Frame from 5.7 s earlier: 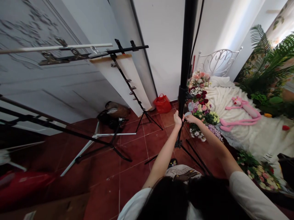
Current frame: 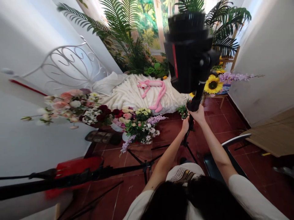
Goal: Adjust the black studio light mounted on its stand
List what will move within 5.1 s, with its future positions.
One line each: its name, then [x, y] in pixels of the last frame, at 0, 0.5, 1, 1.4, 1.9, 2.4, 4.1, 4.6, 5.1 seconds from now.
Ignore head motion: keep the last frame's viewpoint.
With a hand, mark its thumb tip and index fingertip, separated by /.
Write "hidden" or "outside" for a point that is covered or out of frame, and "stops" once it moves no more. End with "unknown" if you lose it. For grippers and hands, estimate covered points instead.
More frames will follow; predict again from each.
black round dome studio lamp on stand: [87, 176] [87, 176] [87, 176] [87, 176] [87, 176] [87, 176] outside outside outside
black LED studio light with red stripe on stand: [189, 58] [194, 48] [193, 46] [192, 46] [190, 123] stops
left hand: [188, 116]/[192, 122] [187, 116]/[192, 121] [188, 115]/[192, 121] [188, 115]/[193, 120] [169, 124]/[175, 126] [106, 177]/[119, 168] unknown
right hand: [188, 110]/[190, 108] [192, 115]/[196, 111] [193, 129]/[195, 135] [195, 132]/[199, 134] [177, 134]/[180, 135] [121, 157]/[122, 157] [97, 162]/[109, 161] [87, 184]/[92, 174] outside

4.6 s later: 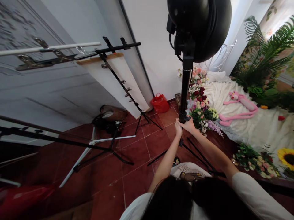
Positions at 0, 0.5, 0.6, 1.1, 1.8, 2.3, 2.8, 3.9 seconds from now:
black round dome studio lamp on stand: [188, 55] [187, 80] [188, 79] [187, 84] [187, 84] [187, 84] [187, 125] [187, 125]
black LED studio light with red stripe on stand: [278, 186] [278, 186] [278, 186] [278, 186] [278, 186] [278, 186] [278, 186] outside
left hand: [177, 118]/[182, 120] [182, 121]/[182, 118] [182, 120]/[183, 119] [182, 121]/[183, 119] [182, 121]/[183, 119] [181, 125]/[180, 122] [199, 138]/[200, 139] [290, 175]/[292, 192]
right hand: [178, 121]/[181, 119] [177, 94]/[178, 94] [177, 91]/[178, 89] [190, 124]/[186, 119] [185, 115]/[187, 122] [183, 113]/[187, 118] [214, 149]/[211, 153] [271, 201]/[270, 208]

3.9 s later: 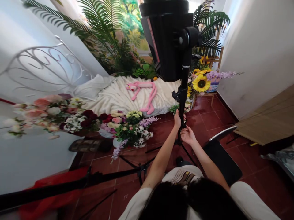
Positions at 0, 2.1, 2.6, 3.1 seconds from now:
black LED studio light with red stripe on stand: [169, 44] [170, 87] [174, 87] [175, 86]
right hand: [186, 127]/[188, 130] [177, 117]/[179, 110] [184, 126]/[185, 131] [183, 129]/[187, 130]

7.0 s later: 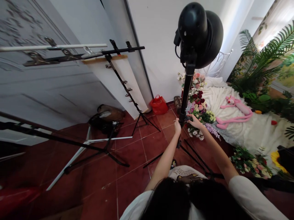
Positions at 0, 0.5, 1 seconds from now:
right hand: [186, 120]/[187, 117] [185, 117]/[188, 123] [187, 117]/[187, 124]

